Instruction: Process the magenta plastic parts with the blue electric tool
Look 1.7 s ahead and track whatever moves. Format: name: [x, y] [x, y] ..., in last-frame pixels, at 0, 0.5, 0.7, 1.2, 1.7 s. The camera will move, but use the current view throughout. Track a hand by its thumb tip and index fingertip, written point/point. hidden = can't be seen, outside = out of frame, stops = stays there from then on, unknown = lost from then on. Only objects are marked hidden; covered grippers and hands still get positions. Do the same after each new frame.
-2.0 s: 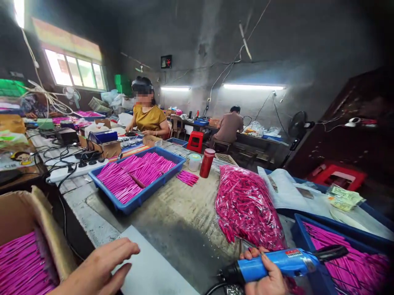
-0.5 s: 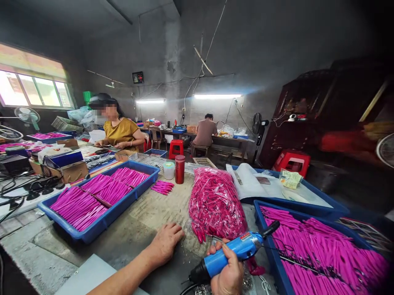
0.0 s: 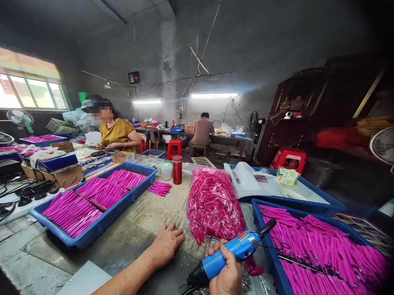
left hand: [180, 244]/[183, 246] [166, 250]/[171, 253] [167, 247]/[173, 249] [161, 247]/[170, 246] [163, 257]/[174, 253]

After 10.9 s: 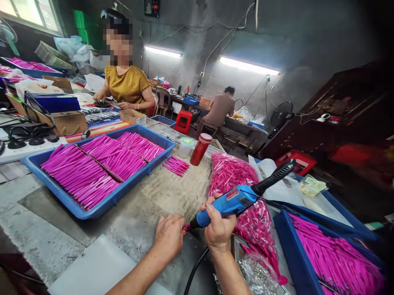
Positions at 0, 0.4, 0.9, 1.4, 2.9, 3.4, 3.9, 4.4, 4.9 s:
blue electric screwdriver: [228, 205] [227, 204] [223, 205] [213, 201] [261, 233] [267, 238] [250, 221] [235, 211] [224, 207]
magenta plastic part: [185, 228] [186, 227] [185, 227] hidden [192, 236] [190, 229] [189, 236] stops
left hand: [182, 230]/[183, 235] [182, 230]/[183, 235] [182, 230]/[183, 234] [182, 229]/[185, 233] [186, 237]/[185, 244] [185, 231]/[183, 240] [184, 236]/[182, 244] stops
right hand: [210, 203]/[216, 198] [210, 204]/[216, 199] [203, 206]/[210, 199] [195, 205]/[200, 200] [242, 228]/[245, 222] [248, 230]/[249, 224] [231, 216]/[234, 210] [217, 210]/[223, 204] [204, 209]/[210, 204]

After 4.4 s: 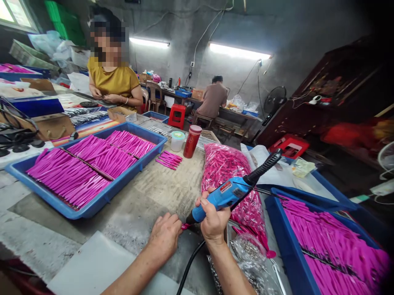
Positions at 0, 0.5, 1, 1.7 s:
blue electric screwdriver: [222, 197] [212, 195] [207, 189] [247, 236]
right hand: [204, 198]/[210, 192] [193, 198]/[199, 194] [191, 194]/[196, 191] [237, 237]/[241, 235]

